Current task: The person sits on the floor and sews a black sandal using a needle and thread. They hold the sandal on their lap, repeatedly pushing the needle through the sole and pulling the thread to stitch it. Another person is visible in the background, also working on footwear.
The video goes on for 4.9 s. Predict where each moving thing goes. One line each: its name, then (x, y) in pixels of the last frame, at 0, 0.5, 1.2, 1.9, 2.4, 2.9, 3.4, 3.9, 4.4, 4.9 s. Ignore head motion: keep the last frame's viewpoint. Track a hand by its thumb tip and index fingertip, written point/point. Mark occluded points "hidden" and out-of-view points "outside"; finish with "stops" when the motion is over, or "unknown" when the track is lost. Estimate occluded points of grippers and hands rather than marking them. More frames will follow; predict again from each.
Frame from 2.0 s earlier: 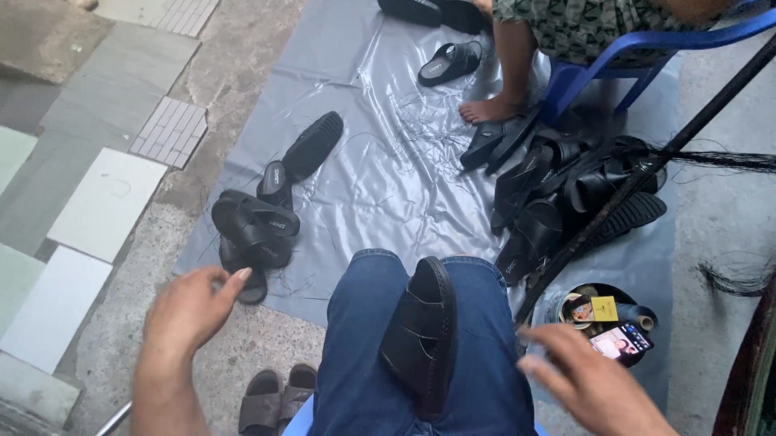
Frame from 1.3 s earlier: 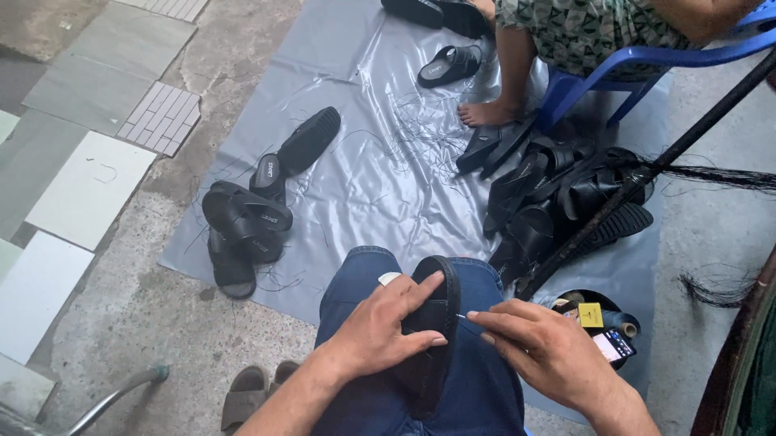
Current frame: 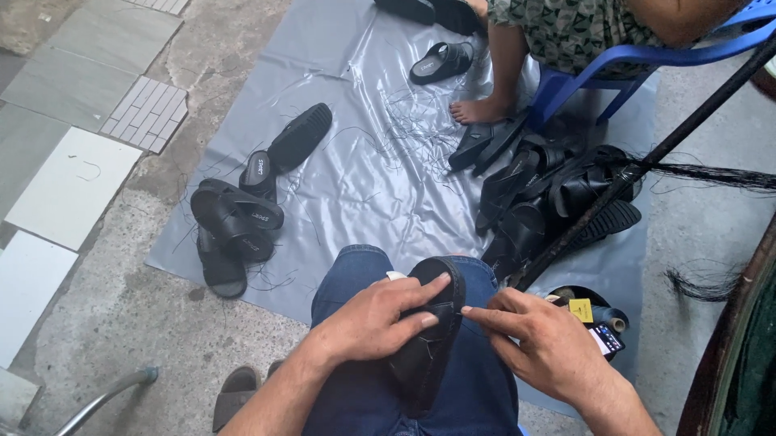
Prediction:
black slide sandal: (429, 335) (433, 335) (435, 322) (435, 323) (436, 322) (437, 333) (436, 327) (433, 328) (433, 329) (450, 333)
sewing awl needle: (461, 311) (467, 312) (467, 309) (467, 308) (468, 308) (476, 324) (466, 313) (458, 313) (460, 316) (495, 346)
left hand: (432, 321)/(450, 277) (446, 328)/(461, 278) (449, 338)/(462, 276) (445, 333)/(460, 275) (452, 337)/(464, 276) (457, 340)/(462, 296) (450, 342)/(443, 322) (448, 338)/(440, 323) (454, 343)/(446, 329) (474, 372)/(469, 342)
right hand: (492, 333)/(461, 309) (490, 334)/(470, 312) (495, 333)/(469, 309) (501, 328)/(469, 308) (492, 328)/(471, 309) (497, 340)/(478, 322) (492, 329)/(472, 310) (481, 322)/(465, 310) (477, 327)/(470, 319) (502, 352)/(500, 342)

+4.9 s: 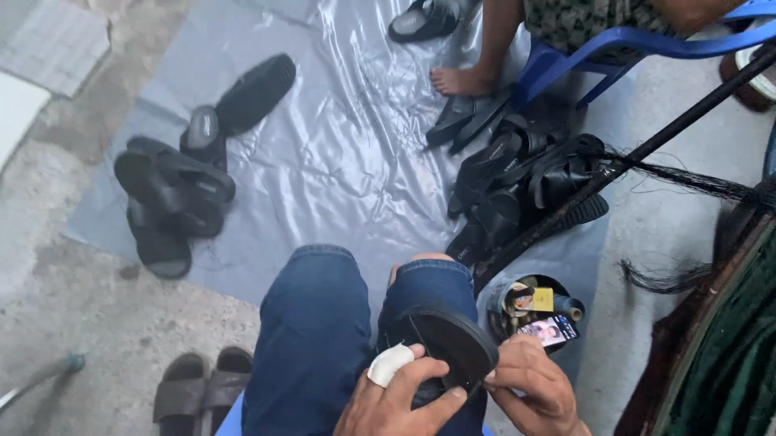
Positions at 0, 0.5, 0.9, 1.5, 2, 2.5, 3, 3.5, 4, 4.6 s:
black slide sandal: (430, 357) (423, 357) (448, 349) (461, 378) (460, 375) (454, 373) (460, 373) (449, 348) (454, 309) (443, 315)
sewing awl needle: (483, 383) (491, 382) (496, 381) hidden hidden hidden hidden (491, 347) hidden hidden
left hand: (458, 411)/(453, 374) (475, 399)/(471, 398) (451, 378)/(431, 285) (451, 390)/(455, 332) (474, 423)/(447, 327) (462, 419)/(440, 322) (468, 414)/(473, 348) (448, 381)/(464, 318) (474, 352)/(477, 297) (465, 356)/(467, 299)
right hand: (490, 389)/(489, 380) (493, 375)/(487, 367) (504, 376)/(499, 365) (511, 373)/(506, 361) (511, 373)/(508, 364) (510, 377)/(500, 364) (511, 373)/(500, 361) (502, 365)/(491, 339) (500, 343)/(487, 326) (489, 340)/(481, 329)

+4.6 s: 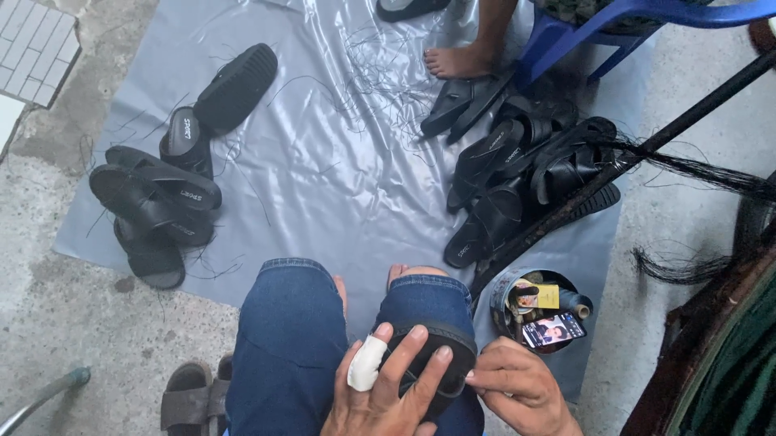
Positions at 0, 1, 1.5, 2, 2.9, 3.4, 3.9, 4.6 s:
black slide sandal: (422, 369) (413, 368) (415, 368) (424, 369) (364, 435) (373, 426) outside (385, 435)
sewing awl needle: hidden hidden hidden (461, 378) (410, 391) (420, 396) (425, 403) (430, 402)
black sewing thread: hidden hidden hidden hidden (372, 387) (386, 387) (387, 403) outside
left hand: (446, 416)/(448, 352) (421, 429)/(440, 355) (421, 424)/(440, 354) (423, 419)/(434, 343) (338, 403)/(341, 383) (347, 396)/(360, 356) (351, 419)/(361, 371) outside
right hand: (477, 386)/(467, 376) (466, 384)/(458, 382) (462, 380)/(456, 386) (473, 383)/(463, 384) (422, 423)/(411, 392) (431, 429)/(420, 399) (439, 435)/(424, 408) (447, 432)/(431, 406)

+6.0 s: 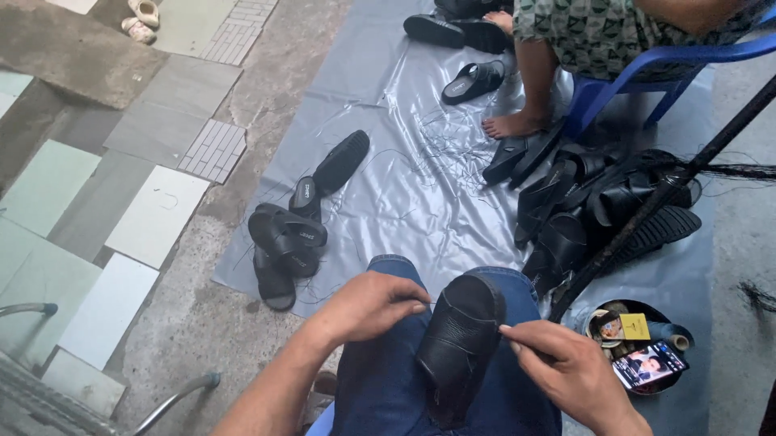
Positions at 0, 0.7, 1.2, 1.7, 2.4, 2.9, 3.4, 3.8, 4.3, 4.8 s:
black slide sandal: (458, 345) (461, 339) (463, 334) (456, 335) (467, 351) (466, 356) (463, 355) (461, 361) (450, 353) (448, 341)
sewing awl needle: (498, 328) (489, 315) (482, 310) (540, 313) (511, 348) (540, 355) (546, 354) (520, 332) (518, 333) (545, 316)
black sewing thread: (458, 310) (481, 308) (470, 313) (497, 304) (480, 334) (476, 349) (471, 351) (471, 324) (469, 318) (466, 311)
left hand: (422, 308)/(430, 305) (465, 313)/(476, 306) (464, 316)/(461, 309) (442, 307)/(461, 286) (467, 339)/(472, 334) (454, 347)/(458, 342) (439, 335)/(448, 306) (405, 323)/(413, 337) (447, 335)/(457, 305) (391, 279)/(411, 272)
right hand: (516, 346)/(501, 332) (500, 341)/(492, 322) (491, 332)/(486, 312) (574, 355)/(542, 310) (490, 352)/(491, 337) (513, 349)/(511, 352) (521, 344)/(521, 311) (492, 324)/(490, 320) (489, 324)/(480, 316) (515, 310)/(507, 298)

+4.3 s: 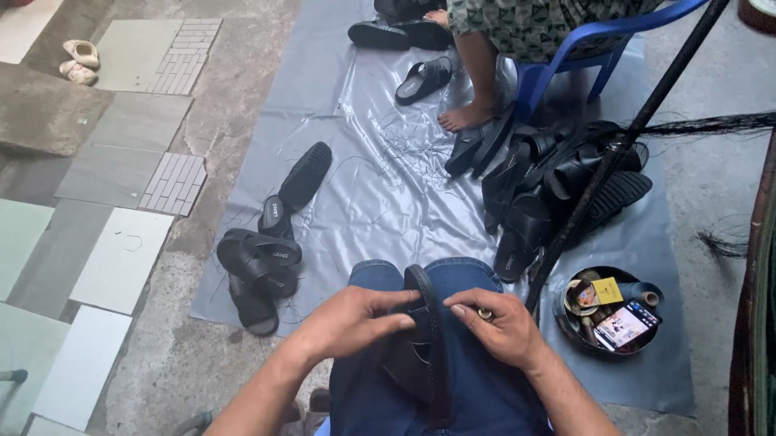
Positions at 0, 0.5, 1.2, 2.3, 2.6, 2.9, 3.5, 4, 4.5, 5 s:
black slide sandal: (420, 345) (416, 333) (425, 337) (422, 334) (423, 332) (427, 332) (425, 332) (425, 327) (425, 337) (428, 337)
sewing awl needle: (484, 314) (508, 292) (448, 310) (440, 297) (442, 295) (445, 294) (446, 291) (451, 293) stops
black sewing thread: (434, 308) (431, 301) hidden hidden hidden hidden hidden (428, 323) (432, 295) (438, 292)
left hand: (412, 327)/(421, 296) (351, 282)/(372, 272) (434, 324)/(427, 290) (430, 311)/(430, 278) (432, 310)/(430, 278) (442, 313)/(440, 278) (442, 310)/(442, 276) (414, 311)/(418, 289) (426, 299)/(436, 295) (419, 307)/(437, 289)
right hand: (456, 310)/(446, 304) (480, 292)/(472, 281) (474, 322)/(452, 309) (469, 300)/(447, 296) (472, 300)/(448, 295) (474, 301)/(450, 296) (465, 298)/(458, 298) (454, 307)/(465, 299) (454, 323)/(452, 304) (455, 321)/(448, 299)

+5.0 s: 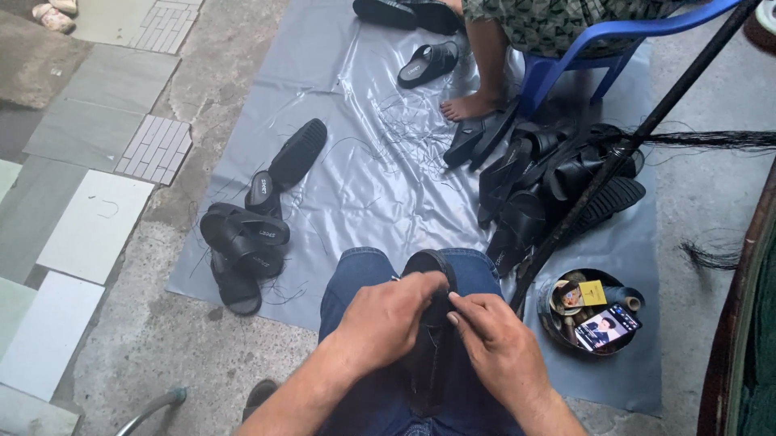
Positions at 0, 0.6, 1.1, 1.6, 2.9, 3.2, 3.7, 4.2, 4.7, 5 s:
sewing awl needle: (449, 294) (437, 291) (442, 302) (460, 309) hidden (482, 311) (484, 315) (510, 334) (448, 308) (444, 298)
black sewing thread: (441, 288) (432, 295) (441, 301) (454, 310) hidden (438, 305) (438, 309) hidden hidden hidden
left hand: (421, 303)/(440, 285) (426, 303)/(419, 278) (405, 315)/(443, 278) (445, 316)/(452, 300) (405, 309)/(412, 278) (375, 294)/(389, 312) (408, 311)/(424, 287) (330, 280)/(350, 284) (428, 335)/(418, 279) (435, 332)/(421, 270)
right hand: (455, 319)/(450, 296) (447, 314)/(449, 301) (471, 342)/(447, 302) (493, 344)/(468, 296) (499, 306)/(489, 282) (457, 308)/(454, 307) (461, 309)/(451, 309) (486, 337)/(477, 329) (479, 324)/(455, 308) (474, 310)/(447, 297)

